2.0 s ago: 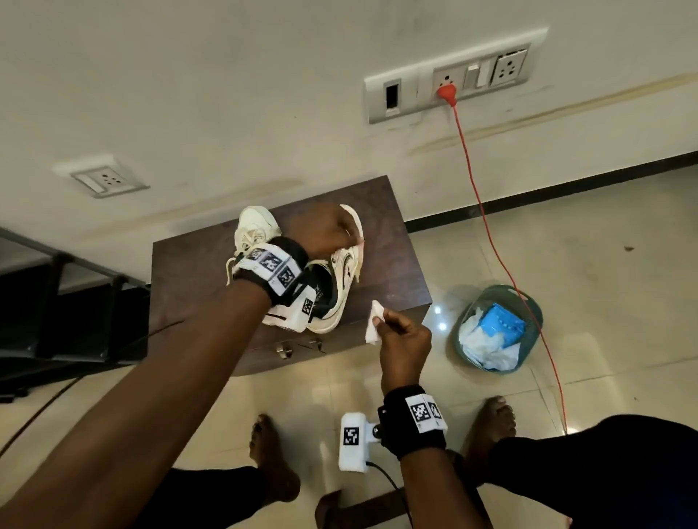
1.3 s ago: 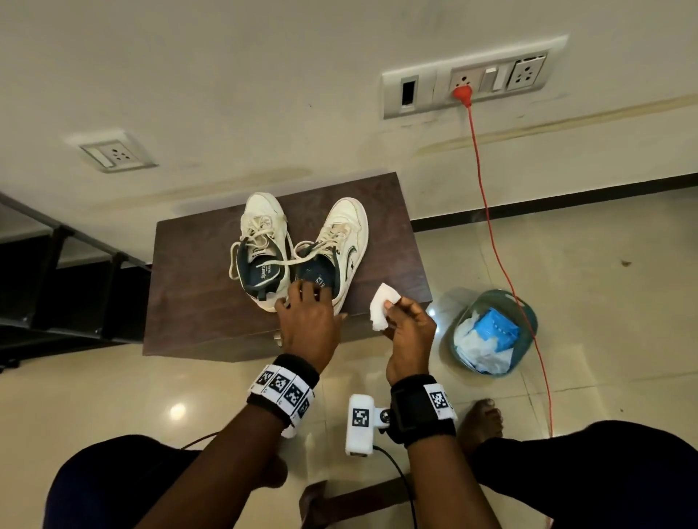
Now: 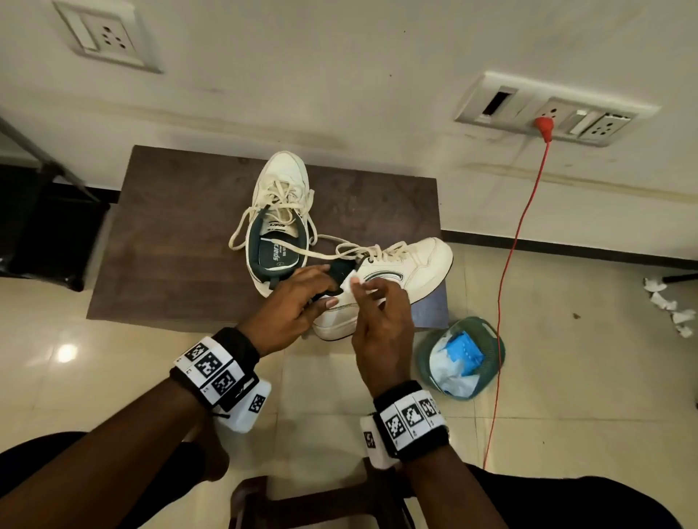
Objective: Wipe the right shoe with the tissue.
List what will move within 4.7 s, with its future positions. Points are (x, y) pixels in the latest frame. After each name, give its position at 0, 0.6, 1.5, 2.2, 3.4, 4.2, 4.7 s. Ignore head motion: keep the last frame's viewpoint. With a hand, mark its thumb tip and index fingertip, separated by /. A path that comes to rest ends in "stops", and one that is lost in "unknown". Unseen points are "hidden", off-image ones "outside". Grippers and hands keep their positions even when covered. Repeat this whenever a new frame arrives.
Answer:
white tissue: (350, 282) (389, 264) (368, 281) (393, 278) (345, 303) (333, 323) (318, 329)
right hand: (364, 304)/(357, 278) (399, 290)/(391, 270) (387, 307)/(376, 278) (398, 305)/(398, 276) (351, 327)/(350, 301) (353, 340)/(341, 322) (339, 342)/(323, 329)

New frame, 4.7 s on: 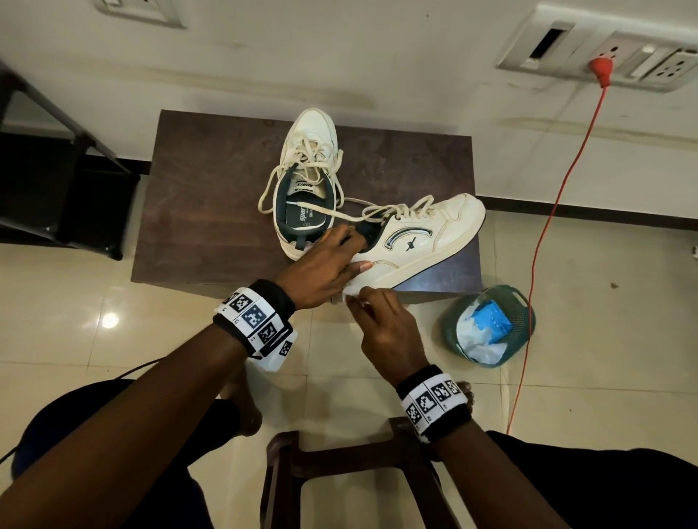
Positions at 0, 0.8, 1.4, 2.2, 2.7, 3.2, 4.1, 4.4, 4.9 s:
white tissue: (351, 292) (410, 282) (404, 279) (392, 272) (397, 264) (404, 250) (406, 226) (438, 217) (450, 242)
left hand: (369, 263)/(360, 258) (369, 265)/(360, 258) (369, 263)/(362, 257) (371, 279)/(364, 256) (370, 278)/(364, 256) (370, 278)/(364, 255) (374, 283)/(366, 260) (374, 286)/(370, 260) (374, 295)/(368, 262)
right hand: (373, 305)/(356, 292) (432, 289)/(417, 277) (410, 281)/(409, 267) (396, 284)/(395, 266) (403, 282)/(399, 264) (407, 275)/(402, 254) (418, 254)/(404, 231) (453, 239)/(436, 226) (472, 253)/(463, 232)

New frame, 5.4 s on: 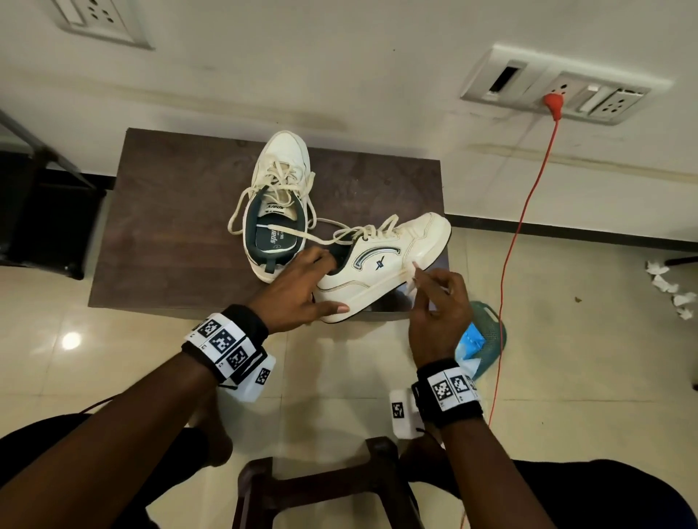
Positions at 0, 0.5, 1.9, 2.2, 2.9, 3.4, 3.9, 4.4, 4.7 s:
white sneaker with green lining: (380, 262) (380, 262) (383, 267) (386, 269) (381, 264) (380, 262) (397, 263) (398, 270) (398, 274)
white tissue: (410, 272) (388, 267) (420, 236) (440, 233) (419, 256) (419, 278) (410, 274) (414, 260) (444, 239)
left hand: (347, 307)/(335, 278) (339, 317)/(337, 276) (341, 321)/(340, 280) (342, 323)/(342, 283) (339, 316)/(337, 278) (335, 309)/(332, 262) (391, 297)/(359, 271) (410, 302)/(374, 257) (408, 302)/(376, 256)
right hand: (422, 291)/(417, 270) (386, 296)/(382, 273) (434, 262)/(421, 238) (451, 262)/(439, 240) (436, 277)/(424, 250) (422, 282)/(419, 262) (424, 291)/(418, 274) (419, 288)/(414, 269) (455, 256)/(446, 243)

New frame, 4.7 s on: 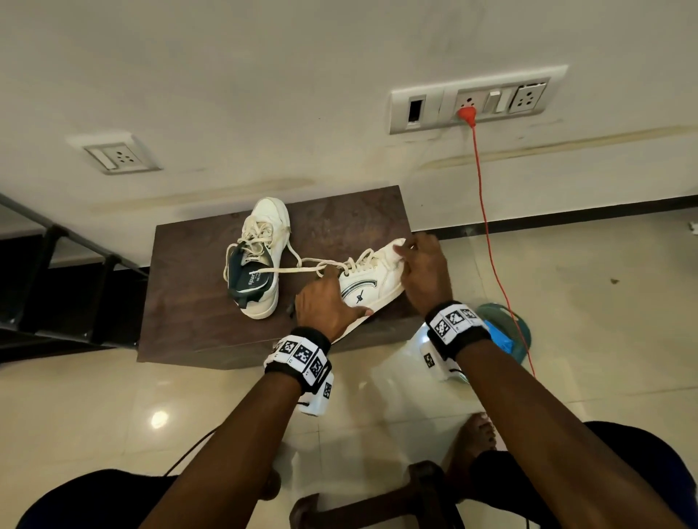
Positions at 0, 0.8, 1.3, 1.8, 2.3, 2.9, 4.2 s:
white sneaker with green lining: (360, 287) (356, 283) (347, 276) (348, 277) (353, 282) stops
white tissue: (397, 249) (398, 261) (387, 271) (395, 244) (376, 283) (402, 254) (427, 278)
left hand: (373, 309)/(339, 276) (368, 304)/(333, 272) (358, 305)/(326, 264) (357, 310)/(329, 266) (362, 315)/(332, 264) (360, 315)/(331, 267) (330, 303)/(336, 272)
right hand: (410, 261)/(401, 252) (416, 274)/(400, 256) (397, 276)/(388, 268) (404, 255)/(395, 248) (390, 290)/(380, 280) (413, 265)/(404, 254) (437, 284)/(427, 273)

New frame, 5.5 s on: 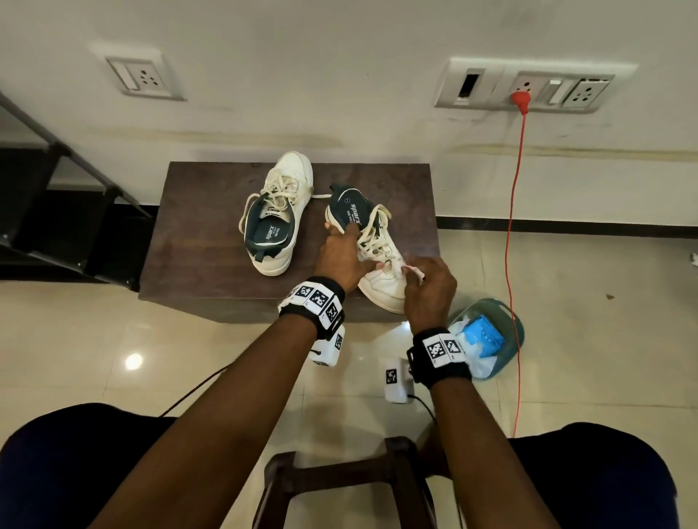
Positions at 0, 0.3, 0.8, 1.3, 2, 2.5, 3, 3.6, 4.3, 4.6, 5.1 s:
white tissue: (410, 270) (398, 271) (390, 273) (407, 272) (403, 294) (387, 303) hidden hidden (368, 306) (387, 319) (391, 322)
right hand: (409, 273)/(408, 262) (406, 277)/(403, 270) (401, 289)/(393, 277) (415, 283)/(405, 269) (419, 301)/(406, 294) (403, 321)/(388, 304) (365, 294)/(362, 289) (359, 312)/(359, 314) (380, 319)/(389, 327) (401, 328)/(400, 328) (387, 331)/(396, 344)

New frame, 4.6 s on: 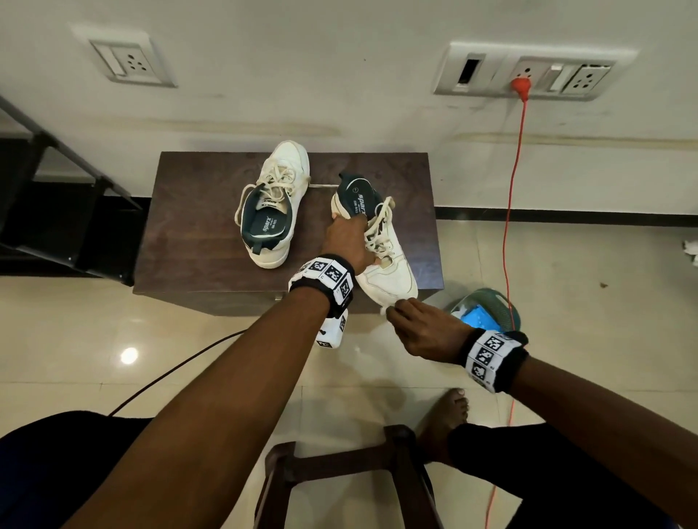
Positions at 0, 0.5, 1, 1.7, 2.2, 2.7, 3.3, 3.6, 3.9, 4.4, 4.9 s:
white sneaker with green lining: (376, 240) (375, 241) (375, 243) (376, 245) (376, 244) (376, 245) (372, 249) (373, 247) (374, 245) (353, 238) (339, 232)
white tissue: (387, 310) (391, 313) (395, 315) (404, 289) (359, 299) (391, 286) (383, 287) (385, 292) (382, 289) (359, 269) (320, 284)
left hand: (381, 257)/(364, 232) (376, 261)/(363, 232) (376, 263)/(361, 234) (375, 266)/(364, 234) (375, 266)/(362, 238) (372, 265)/(362, 237) (364, 268)/(361, 237) (371, 308)/(355, 260) (385, 319)/(339, 263) (352, 311)/(330, 252) (330, 312)/(319, 258)
right hand: (401, 319)/(400, 318) (387, 322)/(396, 335) (399, 322)/(394, 314) (409, 301)/(406, 286) (363, 316)/(359, 302) (392, 303)/(389, 287) (391, 305)/(383, 290) (389, 304)/(386, 287) (384, 296)/(384, 284) (364, 276)/(363, 262) (334, 297)/(322, 283)

